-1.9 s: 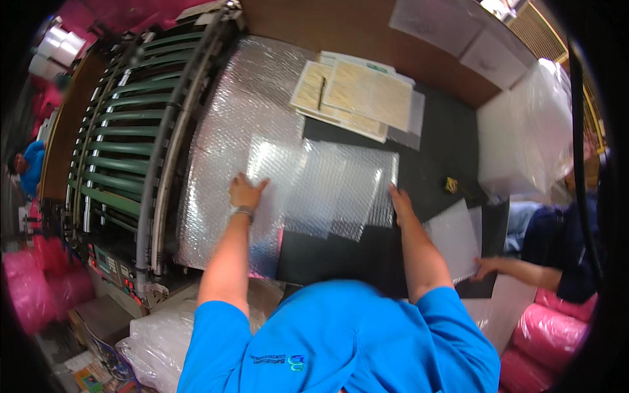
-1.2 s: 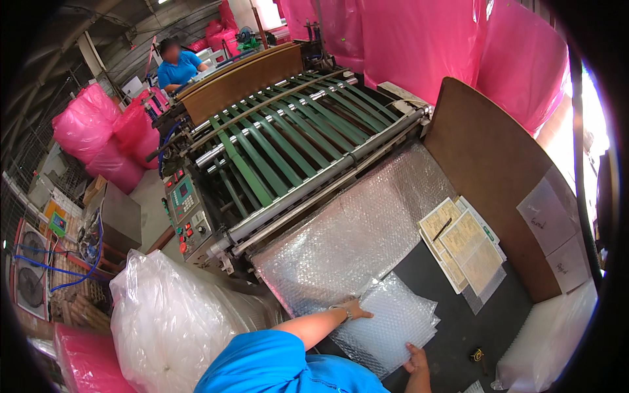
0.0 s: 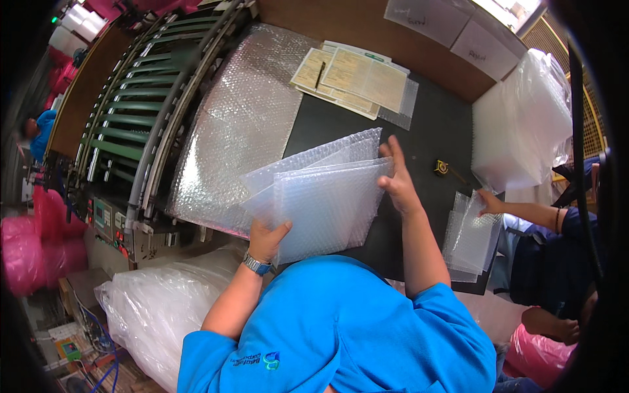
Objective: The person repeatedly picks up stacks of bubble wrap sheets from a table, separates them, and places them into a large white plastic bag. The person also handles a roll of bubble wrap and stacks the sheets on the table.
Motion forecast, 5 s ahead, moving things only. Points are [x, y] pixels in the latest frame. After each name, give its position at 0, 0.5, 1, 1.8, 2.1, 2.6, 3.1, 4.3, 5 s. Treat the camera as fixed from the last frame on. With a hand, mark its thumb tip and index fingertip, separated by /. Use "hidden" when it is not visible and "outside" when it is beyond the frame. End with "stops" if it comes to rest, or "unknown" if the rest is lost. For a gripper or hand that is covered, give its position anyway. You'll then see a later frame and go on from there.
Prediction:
stack of bubble wrap sheets: [319, 199] [332, 207] [320, 193] [246, 170] [244, 178] [260, 185] [278, 201] [218, 185] [271, 171]
left hand: [290, 225]/[283, 204] [299, 225]/[289, 202] [292, 225]/[284, 207] [239, 227]/[220, 217] [239, 233]/[220, 224] [250, 239]/[232, 228] [258, 245]/[242, 232] [207, 224]/[223, 212] [217, 235]/[223, 208]
right hand: [370, 189]/[390, 142] [363, 210]/[361, 183] [350, 196]/[353, 183] [330, 198]/[330, 186] [327, 199]/[326, 189] [340, 154]/[335, 142] [317, 173]/[311, 164] [404, 163]/[404, 150] [323, 219]/[316, 194]

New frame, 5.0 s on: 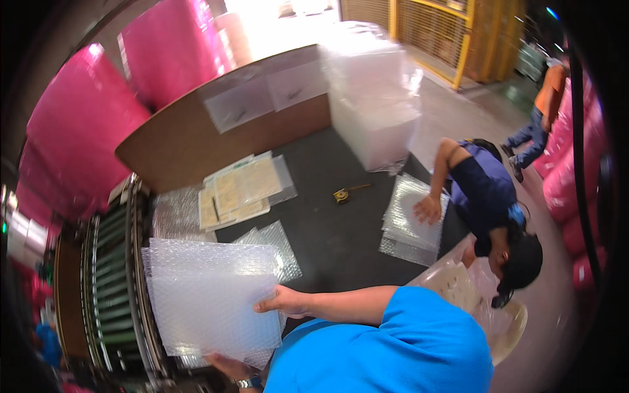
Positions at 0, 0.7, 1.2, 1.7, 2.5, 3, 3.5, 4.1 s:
stack of bubble wrap sheets: [211, 300] [231, 303] [228, 297] [244, 306] [187, 337] outside hidden hidden
small bunch of bubble wrap sheets: hidden [350, 297] [370, 227] [337, 256] stops
left hand: [209, 357]/[207, 340] [212, 324]/[207, 315] [219, 324]/[211, 314] [242, 343]/[233, 334] outside unknown
right hand: [257, 308]/[245, 296] [364, 301]/[364, 294] [375, 251]/[375, 253] [280, 315]/[273, 310] [213, 334]/[199, 315] outside outside [291, 345]/[278, 331]

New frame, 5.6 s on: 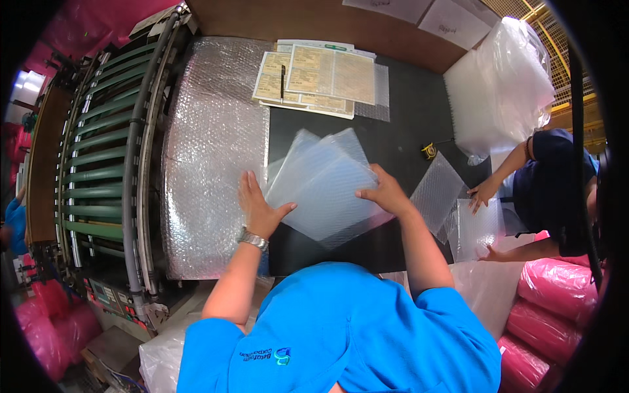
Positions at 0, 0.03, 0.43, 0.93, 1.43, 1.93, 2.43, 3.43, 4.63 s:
stack of bubble wrap sheets: [326, 187] [326, 189] [336, 226] [349, 212] [350, 227] [345, 214] [313, 201] [268, 234] [299, 255]
left hand: [292, 205]/[252, 174] [291, 206]/[249, 170] [317, 254]/[294, 204] [304, 244]/[296, 225] [322, 263]/[312, 238] [309, 241]/[305, 231] [292, 254]/[276, 241] [270, 288]/[250, 282] [285, 295]/[269, 287]
right hand: [360, 194]/[363, 173] [363, 196]/[364, 173] [374, 222]/[372, 200] [402, 211]/[402, 167] [379, 229]/[376, 214] [374, 207]/[372, 196] [363, 193]/[365, 170] [352, 199]/[343, 194] [340, 212]/[330, 206]

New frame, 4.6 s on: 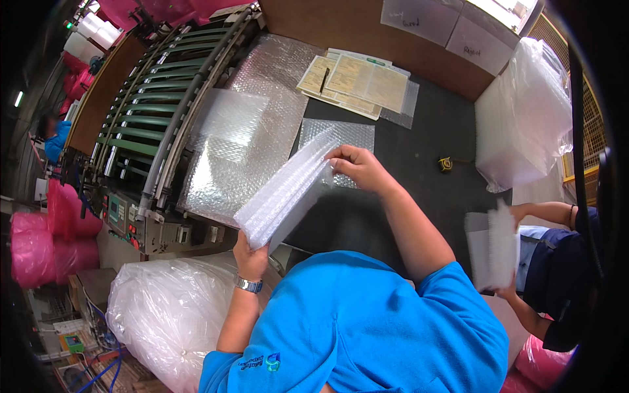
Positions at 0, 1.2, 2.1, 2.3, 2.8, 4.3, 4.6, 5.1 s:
stack of bubble wrap sheets: [287, 189] [295, 195] [295, 200] [290, 201] [296, 211] [409, 196] [422, 209] [430, 218]
left hand: [267, 236]/[255, 222] [271, 239]/[262, 226] [268, 239]/[260, 222] [265, 242]/[257, 225] [264, 245]/[259, 227] [365, 212]/[367, 199] [375, 221]/[379, 210] [381, 220]/[388, 212]
right hand: [331, 162]/[326, 160] [329, 178]/[322, 170] [330, 154]/[325, 147] [387, 105]/[379, 85] [341, 175]/[333, 168] [445, 215]/[445, 206] [456, 232]/[458, 224] [464, 243]/[466, 234]

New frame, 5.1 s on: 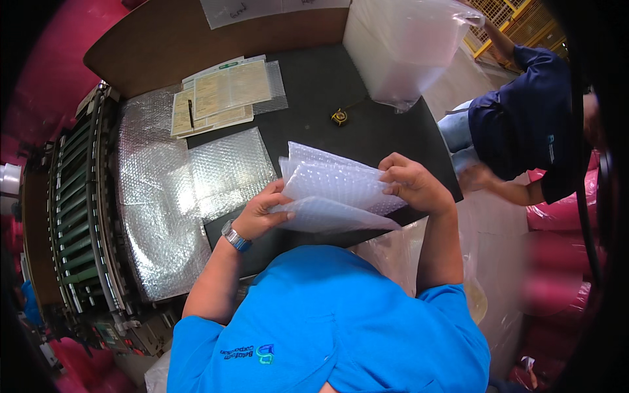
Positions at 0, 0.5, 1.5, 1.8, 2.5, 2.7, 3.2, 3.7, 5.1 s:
stack of bubble wrap sheets: [336, 191] [315, 205] [240, 243] [201, 286] outside hidden hidden hidden hidden
stack of bubble wrap sheets: hidden hidden [178, 196] [178, 196] [178, 196] [178, 196] [178, 196] [178, 196] [234, 178]
large white plastic bag: [157, 375] [157, 375] [157, 375] [157, 375] hidden outside outside outside [170, 381]
small bunch of bubble wrap sheets: hidden [397, 180] [355, 161] stops
left hand: [293, 219]/[295, 208] [287, 213]/[288, 199] [215, 280]/[219, 259] [200, 353]/[185, 359] outside outside outside outside unknown
right hand: [387, 192]/[383, 184] [446, 182]/[447, 172] [282, 215]/[268, 196] [216, 268]/[201, 250] outside outside outside/[178, 392] outside [296, 165]/[301, 164]

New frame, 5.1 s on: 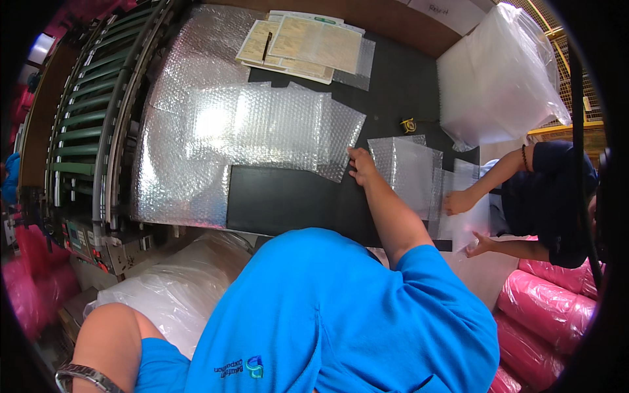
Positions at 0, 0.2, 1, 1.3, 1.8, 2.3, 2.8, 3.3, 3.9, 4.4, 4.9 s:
stack of bubble wrap sheets: [280, 128] [274, 127] [290, 145] [288, 170] [308, 181] [303, 178] [302, 179] [312, 170] [311, 176] [293, 172] [244, 161]
right hand: [349, 147]/[351, 147] [345, 130]/[351, 135] [319, 143]/[326, 141] [322, 181]/[329, 166] [350, 193]/[353, 166] [339, 182]/[343, 159] [318, 197]/[314, 169] [351, 210]/[349, 174] [336, 193]/[341, 171] [317, 174]/[315, 152] [307, 167]/[311, 145]

